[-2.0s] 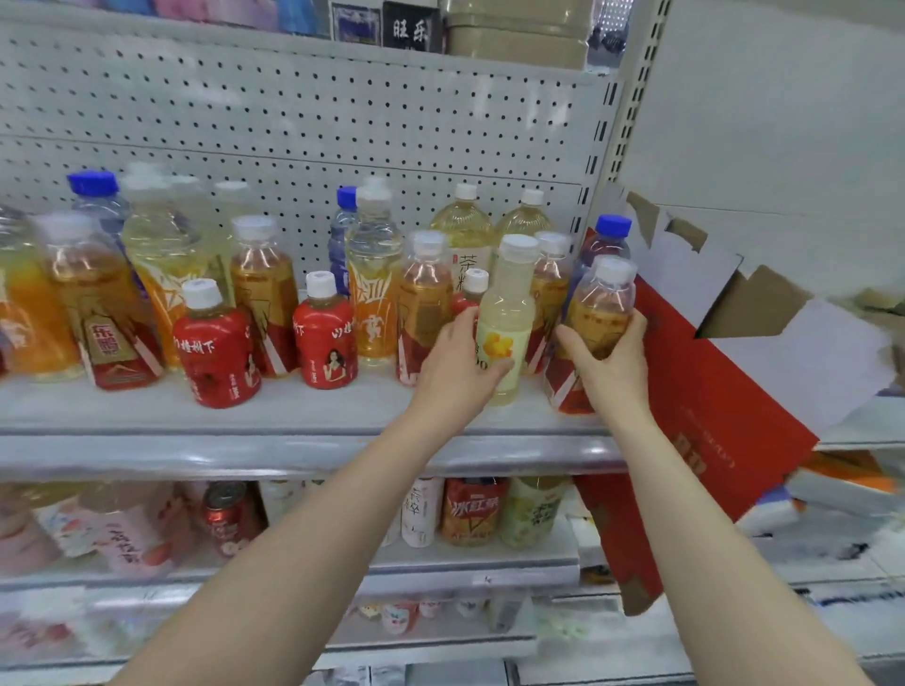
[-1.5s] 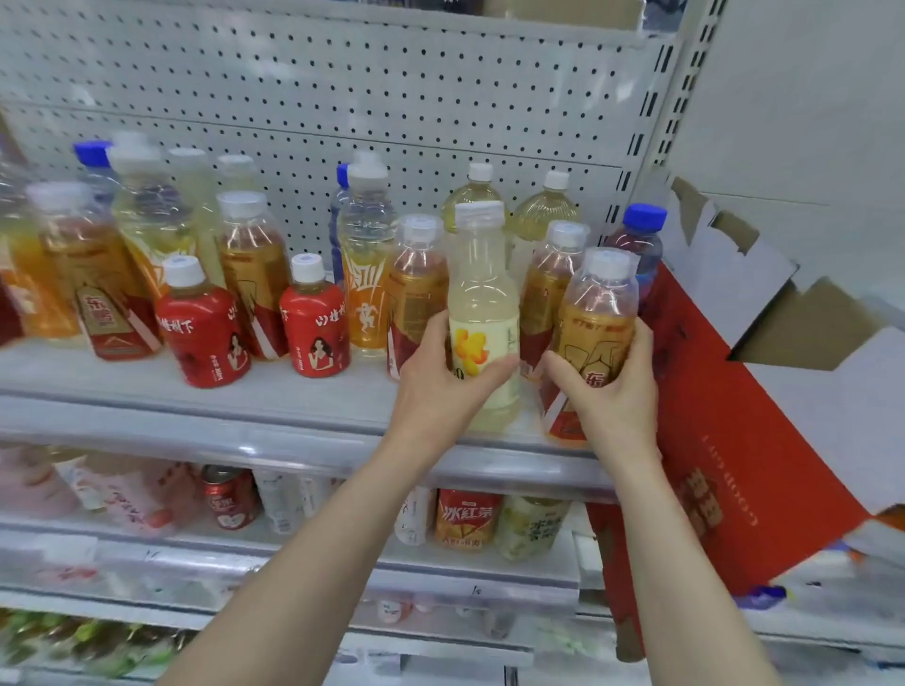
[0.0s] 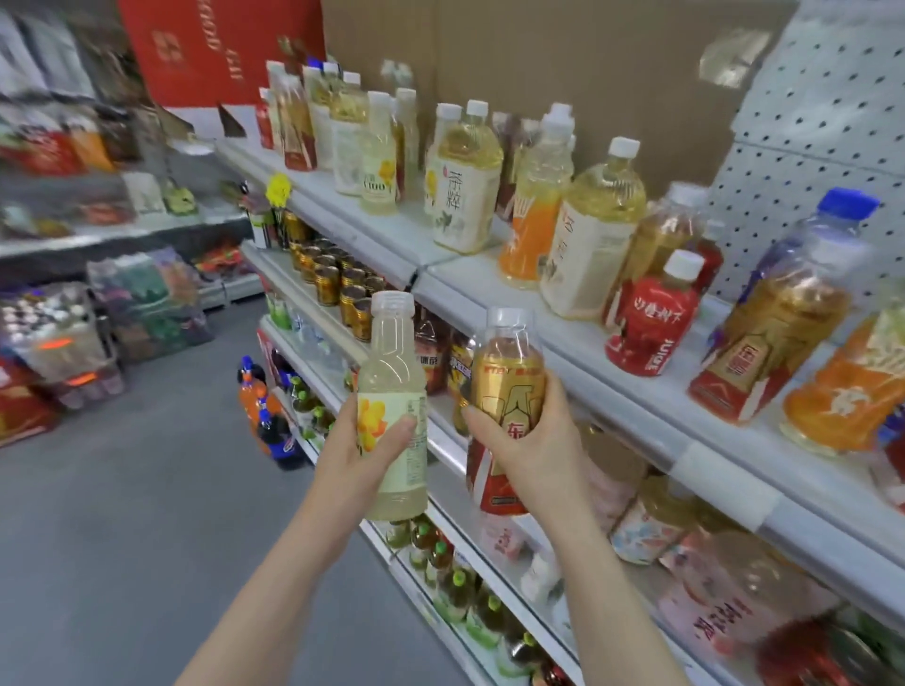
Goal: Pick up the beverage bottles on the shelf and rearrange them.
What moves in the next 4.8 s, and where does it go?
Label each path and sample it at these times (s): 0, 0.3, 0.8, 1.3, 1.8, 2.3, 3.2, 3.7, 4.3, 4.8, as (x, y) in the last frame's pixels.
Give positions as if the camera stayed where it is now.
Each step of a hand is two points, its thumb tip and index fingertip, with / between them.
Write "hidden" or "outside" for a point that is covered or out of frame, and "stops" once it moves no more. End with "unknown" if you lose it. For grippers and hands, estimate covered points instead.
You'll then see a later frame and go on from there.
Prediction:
pale yellow C100 bottle: (392, 410) (352, 308) (249, 216) (263, 158) (284, 146) (283, 143) (285, 147) (373, 203) (490, 243) (638, 285)
gold and red energy drink bottle: (506, 413) (456, 326) (357, 233) (378, 163) (410, 158) (407, 159) (407, 159) (407, 159) hidden hidden
pale yellow C100 bottle: (441, 163) (441, 163) (441, 163) (441, 163) (441, 163) (454, 170) (405, 212) (488, 307) (607, 331) (894, 418)
left hand: (415, 419)/(399, 392) (367, 318)/(365, 307) (268, 229)/(278, 224) (280, 174)/(287, 170) (297, 161)/(308, 159) (296, 159)/(311, 157) (280, 149)/(340, 170) (379, 220)/(423, 223) (509, 271)/(525, 257) (659, 324)/(662, 292)
right hand: (466, 412)/(514, 362) (419, 320)/(464, 286) (338, 207)/(379, 198) (356, 148)/(396, 139) (396, 152)/(433, 143) (442, 124)/(476, 118) (372, 166)/(421, 173) (458, 258)/(509, 251) (582, 285)/(649, 277) (841, 363)/outside

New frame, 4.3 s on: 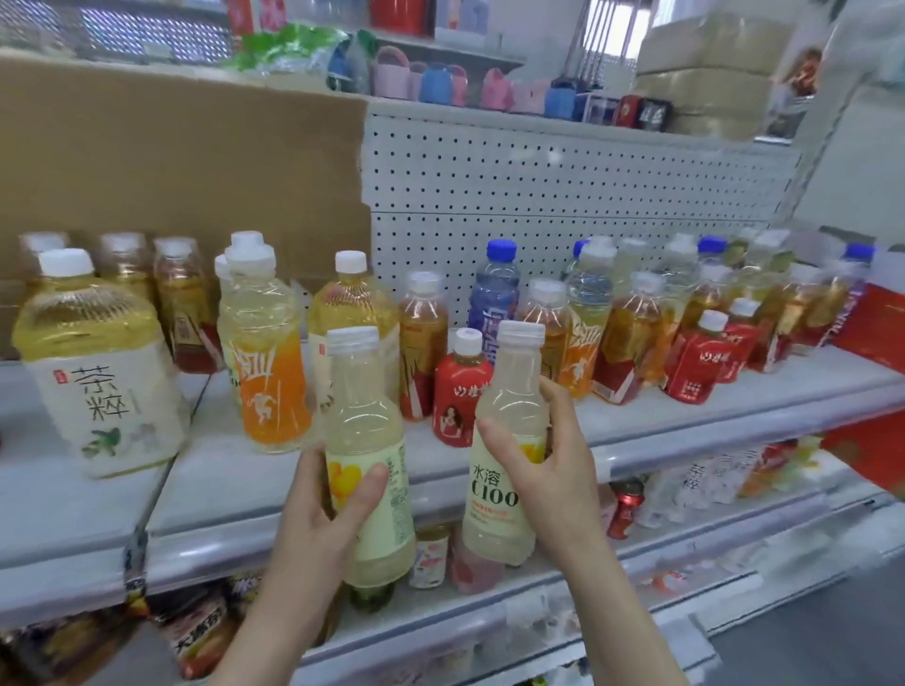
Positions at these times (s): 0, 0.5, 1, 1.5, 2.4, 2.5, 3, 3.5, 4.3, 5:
pale yellow C100 bottle: (365, 460) (546, 403) (643, 396) (631, 403) (694, 343) (691, 342) (728, 314) (688, 340) (713, 291) (713, 291)
pale yellow C100 bottle: (506, 444) (667, 381) (641, 349) (609, 337) stops
orange sports drink bottle: (674, 304) (674, 304) (674, 304) (674, 304) (815, 354) (818, 361) (742, 370) (630, 400) (608, 415) (591, 424)
gold and red energy drink bottle: (629, 339) (629, 339) (629, 339) (629, 339) (629, 339) (629, 339) (629, 339) (629, 339) (617, 325) (670, 345)
left hand: (392, 466)/(370, 430) (561, 417)/(516, 384) (644, 418)/(587, 386) (635, 421)/(572, 389) (702, 358)/(655, 332) (699, 356)/(650, 329) (781, 419)/(741, 374) (699, 432)/(633, 407) (683, 448)/(607, 413) (637, 441)/(595, 419)
right hand: (483, 428)/(515, 383) (649, 373)/(683, 336) (636, 345)/(656, 306) (662, 293)/(691, 263) (833, 295)/(852, 269) (832, 307)/(862, 276) (756, 315)/(748, 294) (655, 335)/(706, 260) (616, 277)/(611, 281) (661, 334)/(685, 303)

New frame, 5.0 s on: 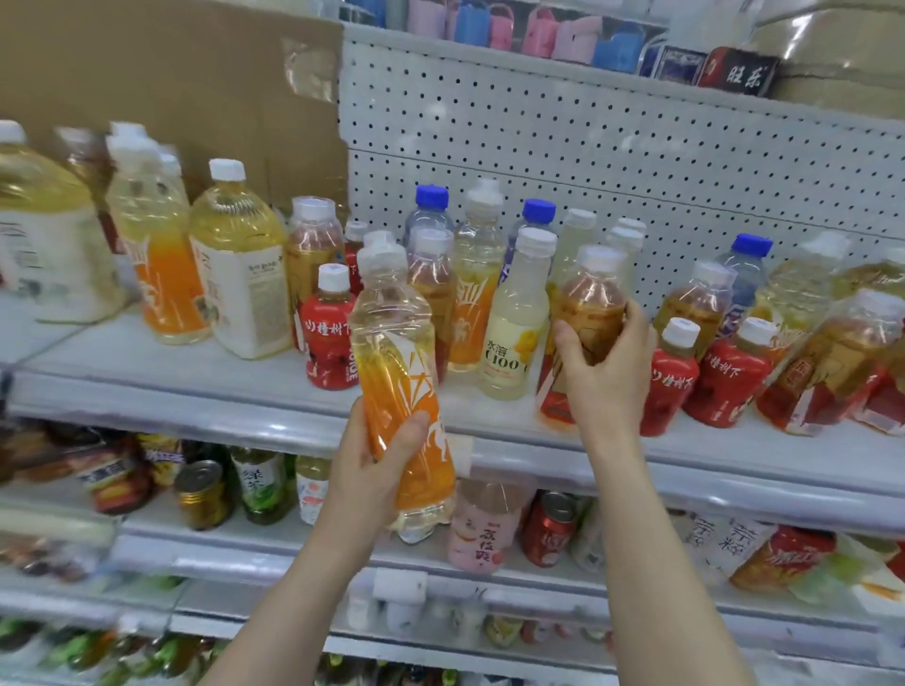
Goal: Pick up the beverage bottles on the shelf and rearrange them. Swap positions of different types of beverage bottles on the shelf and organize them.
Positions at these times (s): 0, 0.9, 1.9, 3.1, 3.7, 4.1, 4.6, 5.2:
orange sports drink bottle: (402, 389) outside outside outside outside outside outside outside
gold and red energy drink bottle: (583, 339) outside outside outside stops
left hand: (424, 418)/(410, 385) outside outside outside outside outside outside outside
right hand: (560, 319)/(618, 291) outside outside outside outside outside outside outside

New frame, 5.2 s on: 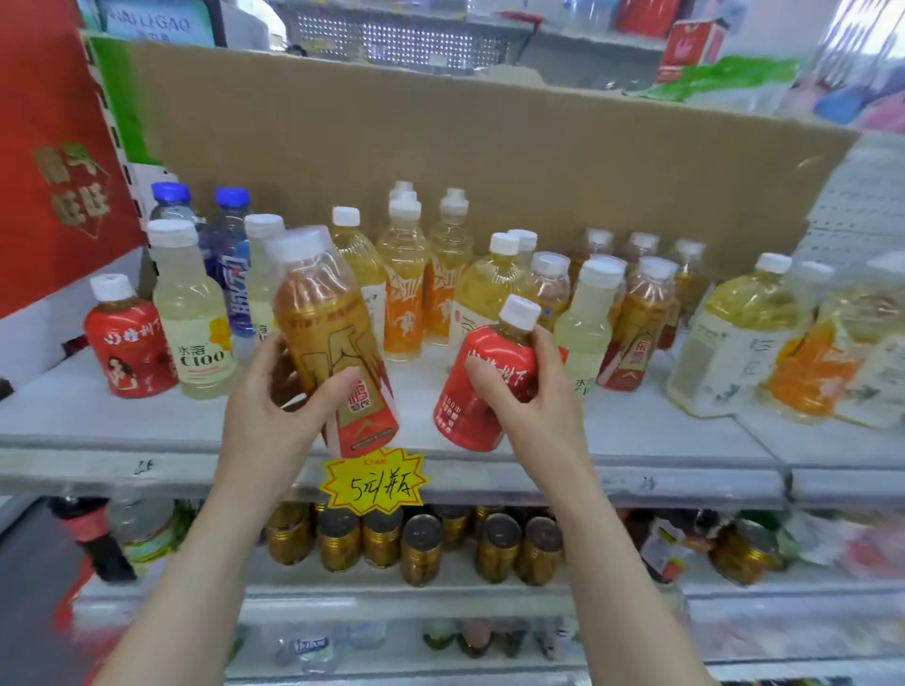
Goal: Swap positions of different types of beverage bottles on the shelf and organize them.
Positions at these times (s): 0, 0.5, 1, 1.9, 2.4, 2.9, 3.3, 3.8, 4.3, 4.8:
gold and red energy drink bottle: (334, 344) (593, 414) (664, 360) (673, 350) (673, 350) hidden hidden hidden hidden hidden
small red hawthorn juice bottle: (488, 376) (719, 447) (806, 418) (864, 421) outside outside outside outside outside outside
large tea bottle with white label: (735, 339) (735, 339) (735, 339) (739, 336) (888, 357) outside outside outside outside outside
left hand: (355, 374)/(331, 336) (629, 447)/(580, 396) (697, 376)/(637, 334) (766, 350)/(711, 329) outside/(847, 349) outside outside outside outside outside
right hand: (471, 362)/(503, 320) (721, 426)/(750, 391) (816, 405)/(833, 365) (874, 402)/(895, 375) outside outside outside outside outside outside

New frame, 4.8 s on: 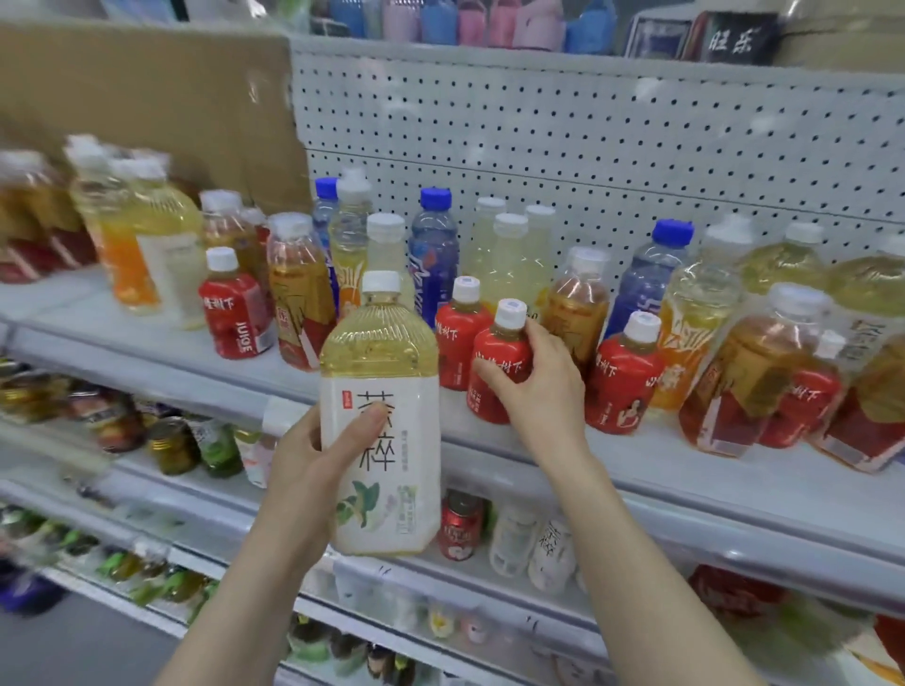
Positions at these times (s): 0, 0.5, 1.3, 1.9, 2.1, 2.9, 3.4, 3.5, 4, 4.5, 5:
large tea bottle with white label: (380, 420) (457, 430) outside outside outside outside outside hidden hidden hidden hidden
gold and red energy drink bottle: (874, 403) (874, 403) (874, 403) outside outside (787, 412) (701, 394) (644, 406) (217, 467) outside outside
blue Mizone bottle: outside outside outside outside outside outside outside outside (385, 440) (3, 416) outside
small red hawthorn juice bottle: (460, 335) (445, 318) (445, 318) (445, 318) (445, 318) (445, 318) (445, 318) (445, 318) (445, 318) hidden hidden
left hand: (382, 423)/(382, 406) (469, 431)/(457, 410) (789, 378)/(811, 303) outside outside (842, 441)/(812, 344) (725, 374)/(691, 321) (663, 380)/(631, 326) (195, 436)/(196, 381) outside outside
right hand: (476, 358)/(516, 314) (493, 346)/(501, 325) outside outside outside outside outside outside (369, 402)/(417, 366) outside/(14, 344) outside

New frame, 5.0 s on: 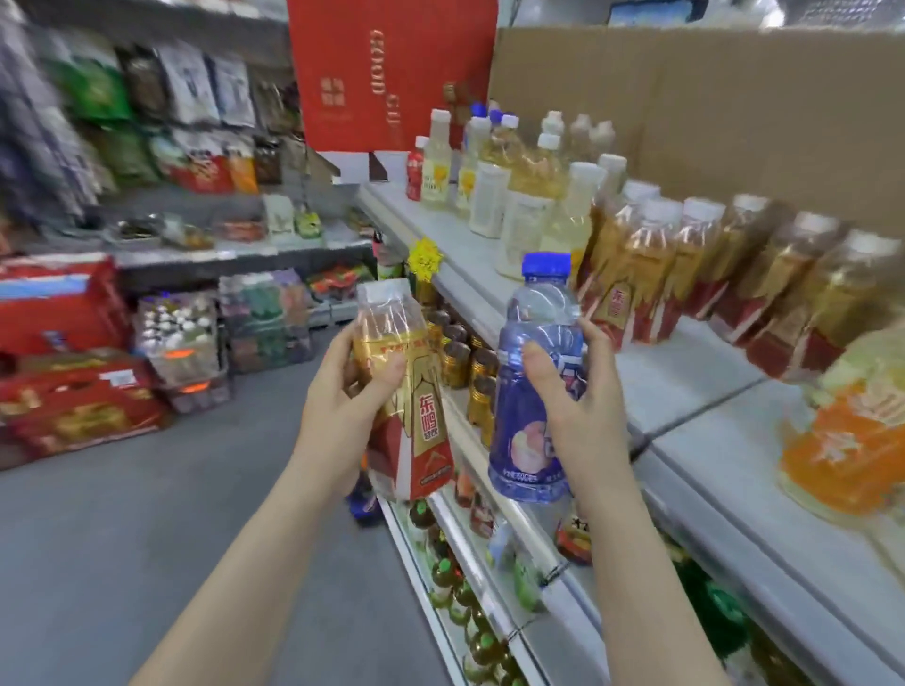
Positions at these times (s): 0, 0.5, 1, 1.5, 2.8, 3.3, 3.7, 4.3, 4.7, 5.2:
gold and red energy drink bottle: (402, 392) (317, 255) (328, 201) (344, 186) (619, 241) (678, 278) (681, 274) hidden hidden hidden
blue Mizone bottle: (537, 379) (398, 245) (429, 156) (443, 169) (450, 176) stops
pale yellow C100 bottle: (437, 160) (437, 160) (437, 160) (437, 160) (437, 160) (437, 160) (437, 160) (437, 160) (432, 165) (395, 99)
pale yellow C100 bottle: (472, 167) (472, 167) (472, 167) (472, 167) (472, 167) (472, 167) (472, 167) (472, 167) (485, 136) (466, 62)
left hand: (406, 362)/(384, 323) (316, 228)/(309, 212) (323, 175)/(328, 165) (344, 164)/(345, 151) (581, 197)/(610, 153) (589, 206)/(615, 163) (576, 212)/(599, 161) (420, 134)/(425, 105) (442, 134)/(445, 125) (394, 63)/(394, 57)
right hand: (529, 351)/(556, 321) (385, 218)/(407, 218) (408, 147)/(439, 134) (432, 157)/(459, 143) (658, 190)/(718, 183) (702, 231)/(773, 223) (709, 206)/(783, 177) (470, 125)/(481, 105) (475, 129)/(480, 125) (472, 27)/(490, 4)

